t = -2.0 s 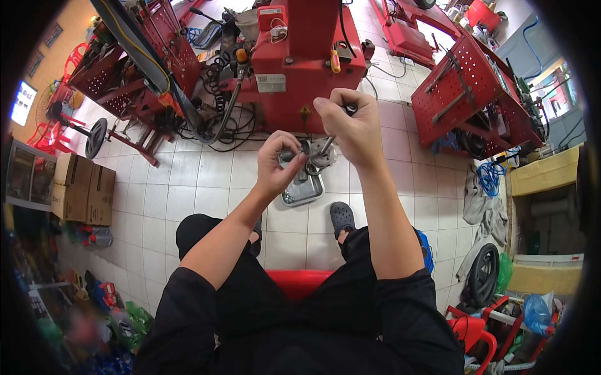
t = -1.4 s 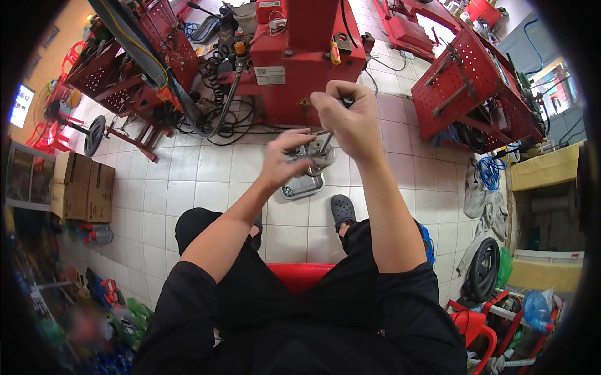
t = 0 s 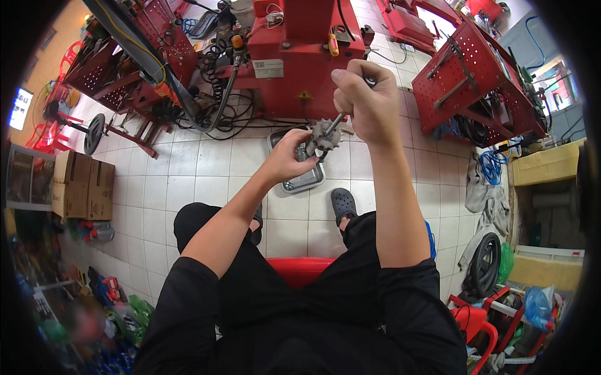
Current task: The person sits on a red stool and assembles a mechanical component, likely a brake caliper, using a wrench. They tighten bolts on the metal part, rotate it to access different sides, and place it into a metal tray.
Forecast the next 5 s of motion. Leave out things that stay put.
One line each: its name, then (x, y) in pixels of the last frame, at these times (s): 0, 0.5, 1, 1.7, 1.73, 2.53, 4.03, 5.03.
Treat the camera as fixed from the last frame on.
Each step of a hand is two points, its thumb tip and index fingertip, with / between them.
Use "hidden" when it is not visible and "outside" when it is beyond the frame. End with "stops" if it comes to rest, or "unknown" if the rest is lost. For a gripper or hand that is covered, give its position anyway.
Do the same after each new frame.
grey metal caliper-like part: (324, 137) (323, 154) (326, 132) (293, 151) (294, 154) hidden (292, 165) (288, 168)
steel socket wrench: (342, 115) (339, 129) (346, 112) (288, 131) (288, 129) hidden hidden hidden
left hand: (311, 160)/(313, 128) (315, 175)/(317, 143) (319, 164)/(318, 147) (303, 135)/(307, 130) (299, 132)/(302, 132) (306, 106)/(301, 131) (281, 113)/(274, 144) (279, 113)/(273, 142)
right hand: (334, 72)/(352, 98) (329, 84)/(354, 105) (346, 63)/(358, 90) (278, 105)/(279, 117) (283, 104)/(284, 108) (278, 169)/(285, 139) (289, 175)/(294, 151) (280, 180)/(291, 159)

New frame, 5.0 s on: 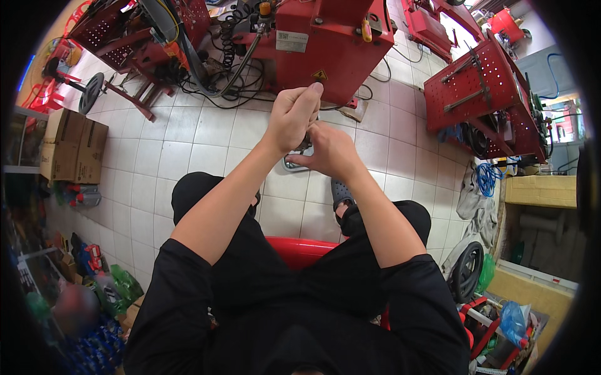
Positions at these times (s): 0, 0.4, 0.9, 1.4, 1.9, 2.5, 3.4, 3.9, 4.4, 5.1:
grey metal caliper-like part: (305, 144) (305, 138) (309, 141) (305, 145) (319, 131) (305, 136) (316, 140) (311, 134) (305, 140) (307, 151)
steel socket wrench: hidden hidden hidden hidden (308, 103) (294, 121) (301, 125) (298, 123) (300, 128) (305, 137)
left hand: (315, 84)/(303, 113) (316, 83)/(303, 114) (319, 87)/(306, 118) (321, 88)/(307, 118) (299, 75)/(305, 89) (282, 70)/(273, 100) (283, 74)/(272, 103) (280, 74)/(271, 103) (288, 78)/(275, 107) (316, 98)/(293, 125)
right hand: (295, 155)/(308, 135) (349, 110)/(356, 93) (300, 158)/(307, 131) (340, 127)/(346, 103) (317, 145)/(323, 115) (359, 107)/(373, 88) (342, 119)/(347, 95) (315, 144)/(320, 111) (299, 159)/(312, 125) (330, 147)/(334, 121)

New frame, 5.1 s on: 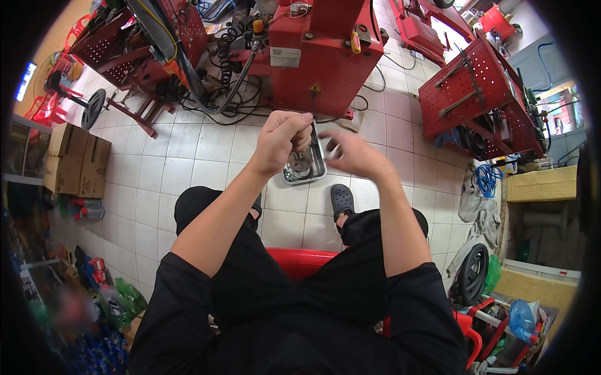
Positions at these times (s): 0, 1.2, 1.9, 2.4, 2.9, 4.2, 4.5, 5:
left hand: (306, 113)/(286, 139) (314, 122)/(294, 148) (316, 126)/(297, 151) (319, 128)/(300, 151) (324, 129)/(304, 151) (323, 145)/(317, 160) (332, 128)/(314, 153) (327, 125)/(307, 151)
right hand: (324, 159)/(327, 133) (306, 173)/(314, 142) (298, 178)/(305, 157) (348, 152)/(353, 125) (519, 245)/(501, 91) (451, 199)/(473, 201) (419, 119)/(409, 112) (454, 223)/(488, 189)

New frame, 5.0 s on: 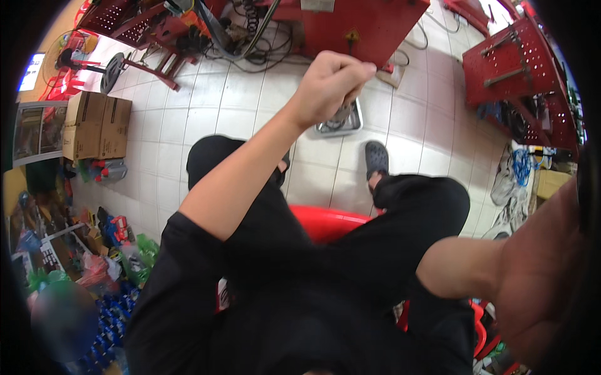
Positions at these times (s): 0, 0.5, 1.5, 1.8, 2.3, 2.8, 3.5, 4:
grey metal caliper-like part: (338, 116) (342, 114) (323, 97) (331, 103) (331, 100) (338, 103) (332, 112) (338, 106)
left hand: (368, 70)/(342, 99) (365, 76)/(338, 102) (332, 47)/(313, 74) (330, 48)/(318, 78) (339, 53)/(323, 79) (340, 55)/(327, 83) (345, 59)/(330, 86) (348, 56)/(331, 83)

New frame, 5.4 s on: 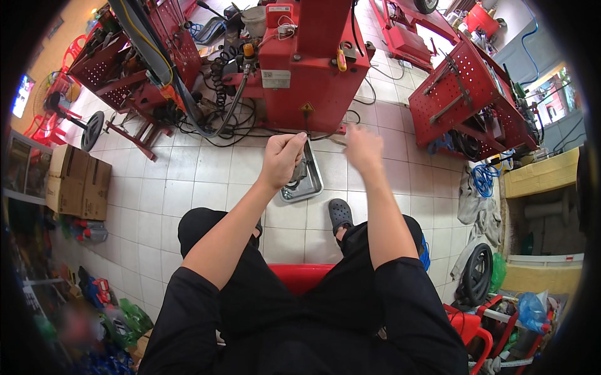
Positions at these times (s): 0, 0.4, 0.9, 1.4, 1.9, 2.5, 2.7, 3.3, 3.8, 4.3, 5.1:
left hand: (301, 134)/(290, 157) (300, 136)/(291, 159) (310, 141)/(298, 164) (302, 136)/(294, 160) (301, 134)/(291, 159) (301, 131)/(292, 156) (299, 129)/(289, 153) (300, 128)/(291, 152) (306, 129)/(303, 146) (297, 129)/(292, 149) (303, 134)/(295, 151)
right hand: (338, 151)/(345, 135) (288, 192)/(293, 165) (361, 133)/(364, 119) (290, 188)/(292, 165) (353, 155)/(360, 136) (315, 160)/(321, 130) (321, 160)/(324, 135) (334, 148)/(340, 121) (290, 183)/(296, 164) (324, 153)/(331, 125) (311, 160)/(319, 132)

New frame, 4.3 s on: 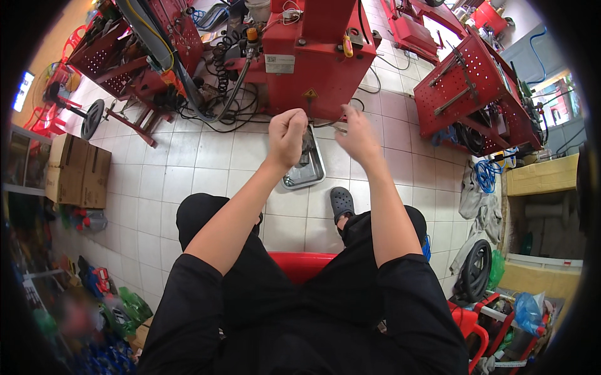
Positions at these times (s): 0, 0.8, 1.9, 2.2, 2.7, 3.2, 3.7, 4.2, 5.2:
grey metal caliper-like part: (302, 153) (295, 158) (301, 154) (296, 155) (293, 157) (292, 155) (299, 150) (307, 144) (312, 144)
steel socket wrench: hidden (289, 124) (291, 125) (288, 122) (285, 121) (285, 121) (300, 123) (315, 125) (328, 124)
left hand: (300, 112)/(295, 133) (306, 118)/(298, 135) (306, 118)/(297, 136) (303, 116)/(293, 134) (301, 114)/(291, 133) (300, 115)/(288, 133) (308, 122)/(310, 120) (318, 158)/(318, 137) (300, 137)/(300, 127)
right hand: (327, 138)/(335, 110) (314, 145)/(322, 117) (306, 143)/(310, 117) (311, 143)/(312, 118) (324, 133)/(330, 104) (329, 129)/(338, 101) (294, 142)/(298, 135) (310, 134)/(313, 123) (322, 118)/(334, 125)

